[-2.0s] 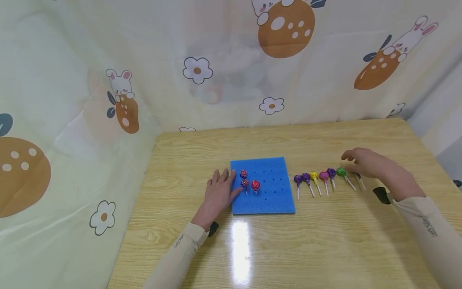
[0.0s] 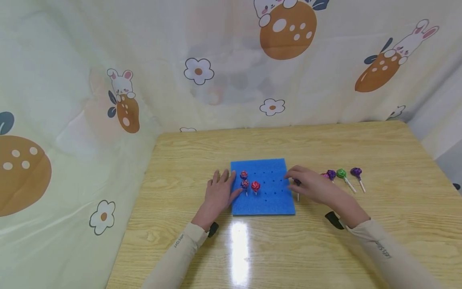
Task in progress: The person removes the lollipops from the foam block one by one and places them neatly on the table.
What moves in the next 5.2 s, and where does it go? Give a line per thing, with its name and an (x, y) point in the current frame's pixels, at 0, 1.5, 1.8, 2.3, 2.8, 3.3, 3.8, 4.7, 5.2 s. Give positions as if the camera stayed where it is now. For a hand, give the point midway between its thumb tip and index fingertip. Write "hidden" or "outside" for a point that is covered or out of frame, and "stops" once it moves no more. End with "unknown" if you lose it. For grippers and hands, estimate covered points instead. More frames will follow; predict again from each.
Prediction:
red lollipop: (256, 187) (256, 186) (255, 185) (257, 184) (262, 185) (273, 182) (285, 178) (310, 176) (324, 178)
right hand: (292, 183) (262, 185) (262, 183) (263, 183) (268, 183) (278, 181) (292, 176) (315, 175) (329, 176)

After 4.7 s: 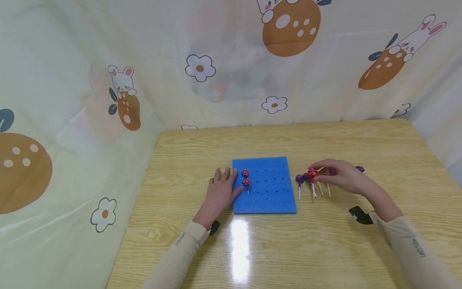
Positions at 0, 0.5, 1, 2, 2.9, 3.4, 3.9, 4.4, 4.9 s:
red lollipop: (312, 174) (327, 176) (339, 174) (366, 169) (370, 172) (369, 171) (369, 169) (369, 169) hidden
right hand: (317, 173) (331, 174) (343, 171) (367, 167) (372, 171) (372, 170) (372, 169) (372, 167) (364, 165)

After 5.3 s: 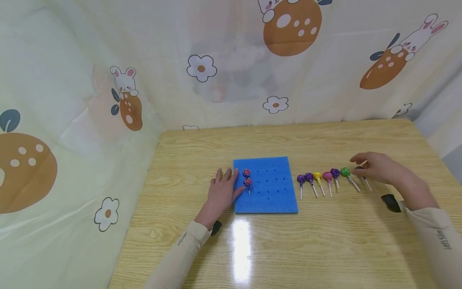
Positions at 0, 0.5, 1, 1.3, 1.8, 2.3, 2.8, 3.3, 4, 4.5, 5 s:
right hand: (355, 165) (340, 169) (328, 170) (321, 170) (306, 172) (290, 173) (270, 175) (257, 172) (254, 172) (254, 170) (262, 169)

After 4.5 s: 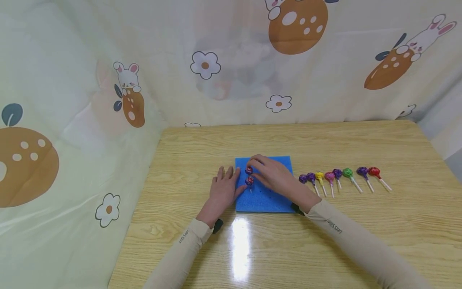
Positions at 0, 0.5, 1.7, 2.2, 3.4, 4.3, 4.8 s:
purple lollipop: (249, 170) (256, 168) (272, 177) (280, 176) (302, 176) (328, 173) (344, 173)
right hand: (256, 169) (263, 168) (279, 176) (287, 175) (309, 174) (333, 172) (348, 171)

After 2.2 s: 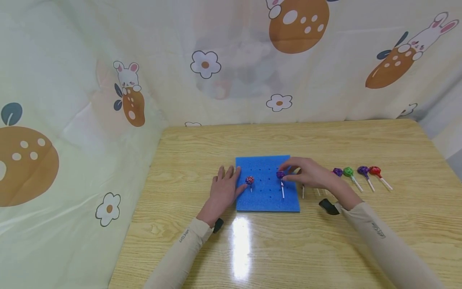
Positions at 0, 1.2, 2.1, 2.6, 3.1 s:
purple lollipop: (280, 175) (303, 175) (328, 173) (344, 173) (365, 169)
right hand: (288, 174) (310, 174) (334, 171) (349, 170) (368, 167)

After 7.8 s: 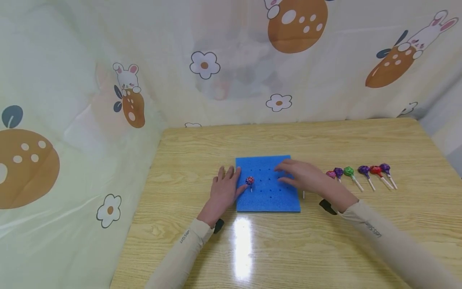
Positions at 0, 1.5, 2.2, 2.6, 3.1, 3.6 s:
purple lollipop: (250, 181) (250, 182) (262, 173) (279, 171) (302, 170) (330, 168)
right hand: (283, 176) (257, 181) (269, 173) (284, 170) (307, 170) (333, 167)

